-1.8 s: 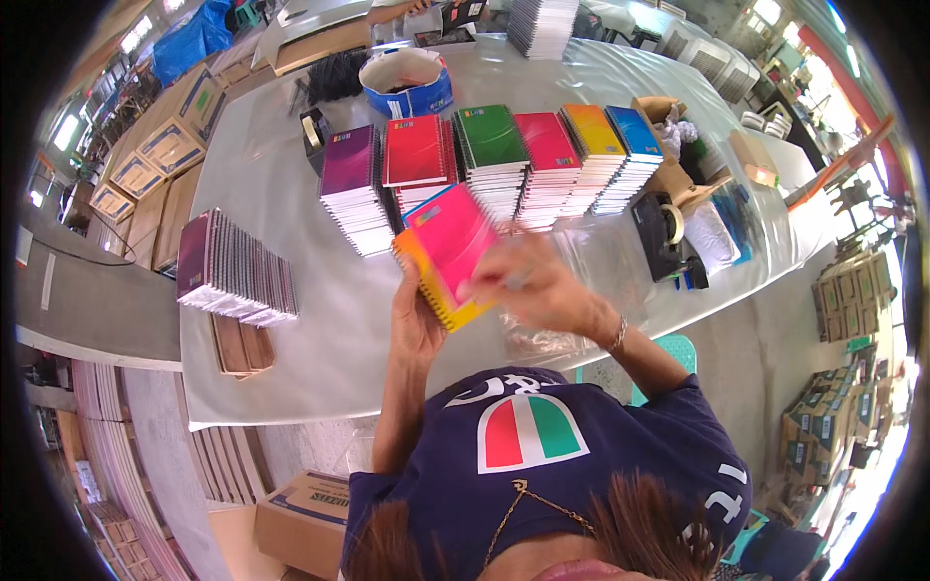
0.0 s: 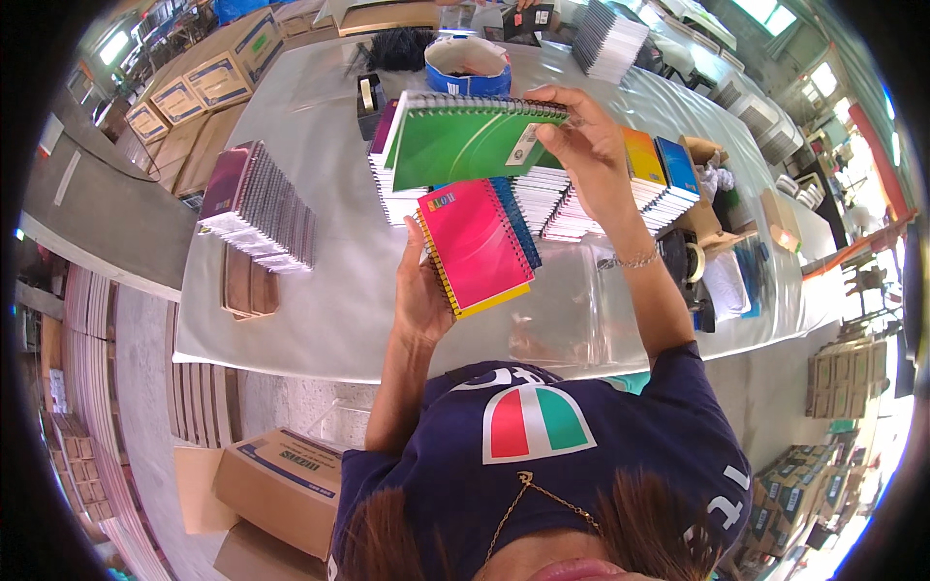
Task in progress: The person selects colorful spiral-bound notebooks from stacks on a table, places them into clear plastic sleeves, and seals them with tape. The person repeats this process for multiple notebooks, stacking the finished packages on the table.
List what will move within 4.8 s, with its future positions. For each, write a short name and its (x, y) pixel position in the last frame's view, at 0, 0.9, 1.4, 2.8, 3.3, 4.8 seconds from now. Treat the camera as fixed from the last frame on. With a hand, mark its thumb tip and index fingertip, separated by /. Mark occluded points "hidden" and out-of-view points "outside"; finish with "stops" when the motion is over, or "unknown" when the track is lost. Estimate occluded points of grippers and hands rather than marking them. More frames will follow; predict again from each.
bundle of colorful spiral notebooks: (477, 250) (425, 244) (430, 249) (437, 242) (472, 255) (516, 260)
green spiral notebook: (468, 142) (419, 248) (427, 255) hidden hidden hidden
red spiral notebook: (470, 130) (470, 130) (475, 127) (448, 263) (475, 262) hidden
pink spiral notebook: (597, 154) (597, 154) (597, 154) (597, 154) (591, 156) (511, 261)
yellow spiral notebook: (642, 157) (642, 157) (642, 157) (642, 157) (642, 157) (646, 185)
left hand: (404, 221)/(469, 215) (410, 243)/(424, 231) (416, 243)/(431, 230) (410, 254)/(431, 231) (450, 247)/(465, 232) (477, 241)/(508, 236)
right hand: (537, 134)/(531, 95) (439, 164)/(432, 129) (448, 164)/(445, 150) (471, 298)/(452, 243) (603, 185)/(597, 161) (666, 175)/(660, 155)

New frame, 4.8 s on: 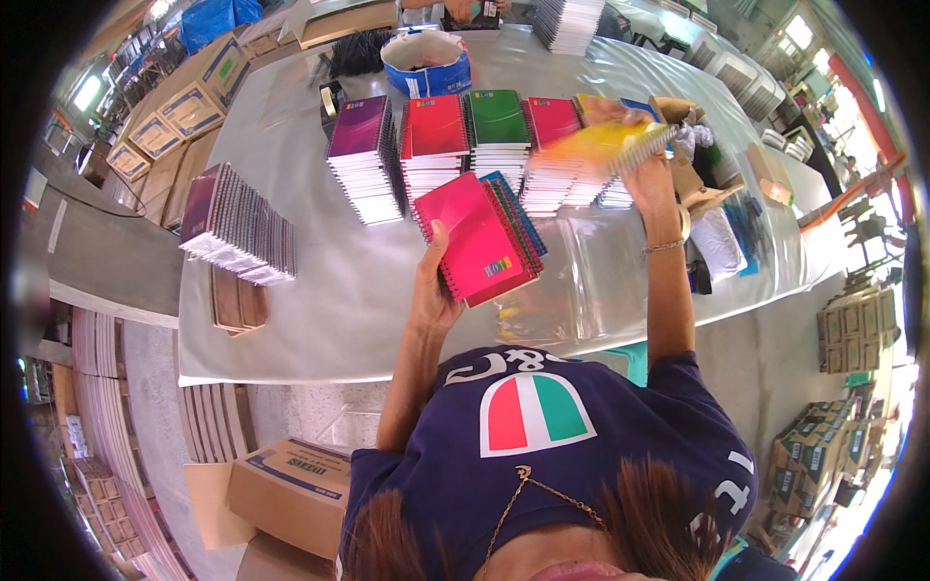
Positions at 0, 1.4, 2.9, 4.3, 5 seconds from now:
bundle of colorful spiral notebooks: (481, 238) (467, 274) (574, 282) (526, 286) (572, 290)
pink spiral notebook: (474, 240) (424, 230) hidden hidden hidden
yellow spiral notebook: (607, 145) (442, 310) hidden hidden hidden
purple spiral notebook: (359, 126) (478, 275) hidden hidden hidden
left hand: (437, 224)/(472, 215) (400, 262)/(444, 249) (581, 308)/(542, 257) (536, 309)/(498, 278) (567, 315)/(539, 267)
right hand: (627, 132)/(617, 112) (495, 193)/(474, 171) (590, 307)/(584, 254) (596, 297)/(598, 269) (586, 315)/(588, 268)

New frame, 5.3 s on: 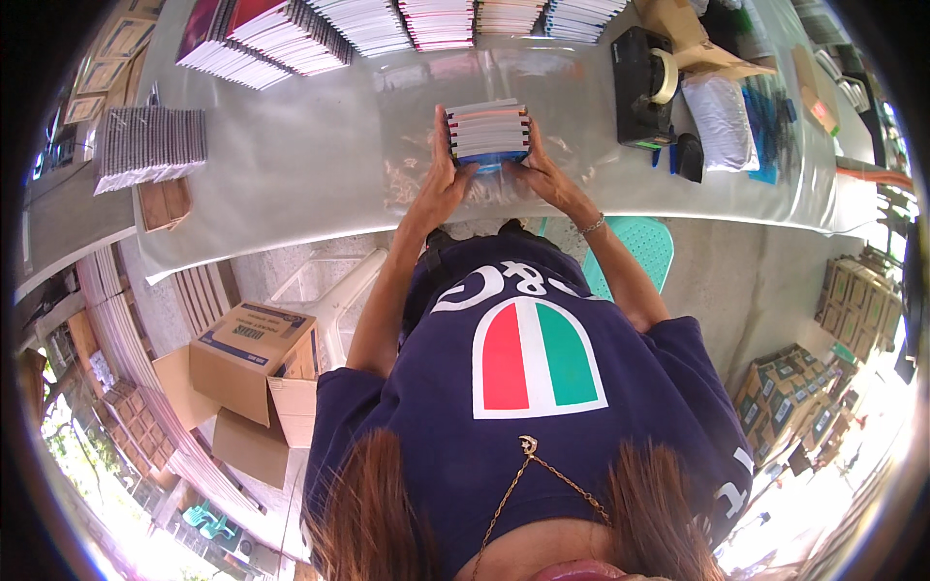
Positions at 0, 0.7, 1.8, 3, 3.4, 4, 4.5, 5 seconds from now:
left hand: (476, 168)/(440, 109) (480, 170)/(450, 114) (478, 119)/(454, 101) (423, 147)/(392, 125) (420, 154)/(403, 129) (407, 167)/(405, 168) (425, 179)/(414, 182) (412, 178)/(430, 192)
right hand: (504, 166)/(517, 107) (510, 169)/(519, 117) (505, 131)/(513, 117) (555, 155)/(575, 134) (551, 161)/(572, 136) (573, 170)/(570, 171) (570, 174)/(572, 161) (580, 174)/(578, 160)

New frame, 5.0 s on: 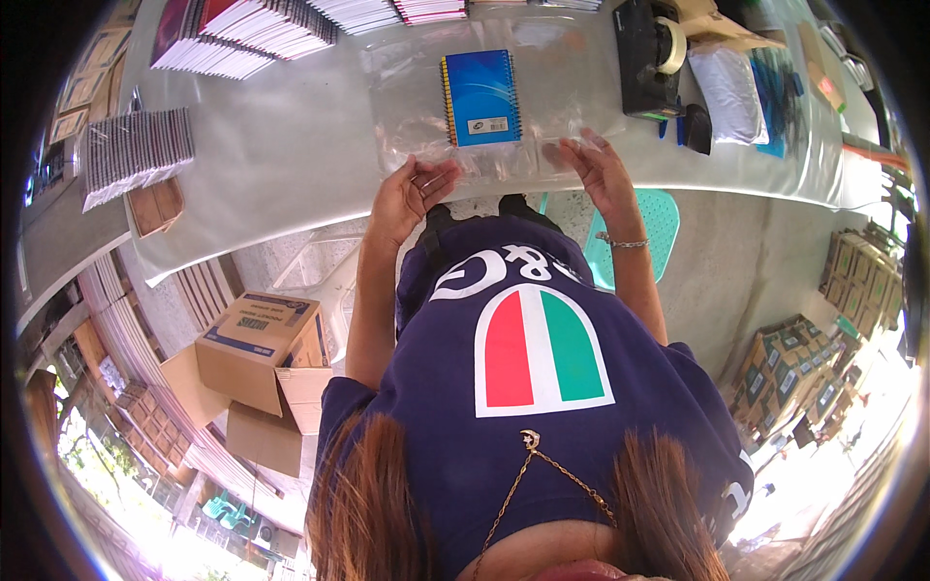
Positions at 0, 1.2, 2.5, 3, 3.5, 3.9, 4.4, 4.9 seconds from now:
left hand: (409, 156)/(428, 170) (456, 151)/(445, 135) (409, 114)/(363, 104) (413, 92)/(411, 87) (438, 79)/(438, 52) (432, 77)/(423, 81) (437, 81)/(441, 51) (442, 75)/(434, 82)
right hand: (585, 146)/(582, 131) (517, 147)/(528, 125) (578, 98)/(609, 84) (560, 85)/(565, 80) (531, 85)/(527, 63) (526, 81)/(528, 88) (520, 81)/(519, 80) (512, 81)/(515, 87)

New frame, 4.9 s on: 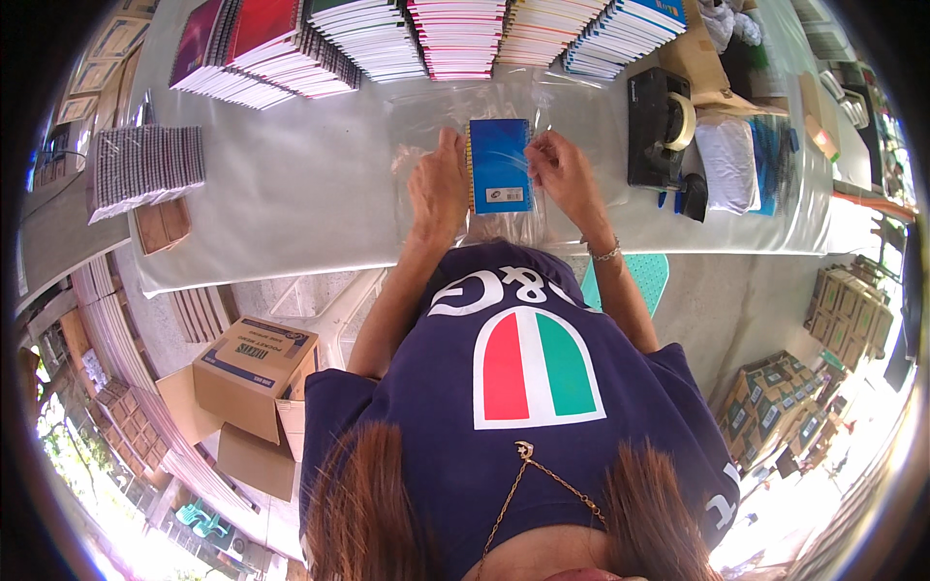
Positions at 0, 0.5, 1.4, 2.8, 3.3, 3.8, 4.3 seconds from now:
left hand: (463, 139)/(454, 144) (487, 141)/(479, 143) (471, 169)/(479, 148) (503, 197)/(505, 134) (500, 189)/(503, 126) (498, 187)/(491, 120) (488, 173)/(482, 139)
right hand: (529, 151)/(530, 155) (515, 150)/(520, 149) (505, 151)/(514, 146) (506, 150)/(510, 147) (523, 163)/(507, 144) (498, 183)/(495, 137) (493, 178)/(489, 132)

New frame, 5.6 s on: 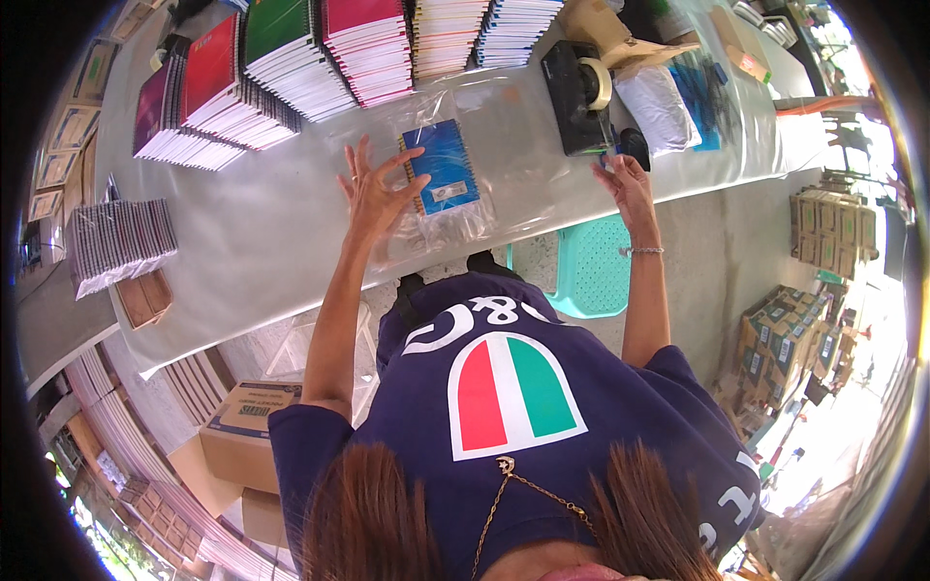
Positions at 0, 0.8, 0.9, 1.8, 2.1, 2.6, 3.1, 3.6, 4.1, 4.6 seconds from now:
strip of clear tape: (606, 142) (427, 154) (428, 156) hidden hidden hidden hidden hidden hidden hidden
right hand: (618, 156)/(609, 157) (426, 160)/(434, 154) (425, 162)/(436, 156) (428, 147)/(465, 114) (451, 159)/(456, 115) (450, 183)/(446, 123) (474, 157)/(468, 143) (511, 106)/(478, 76) (486, 173)/(497, 114) (447, 189)/(437, 154)

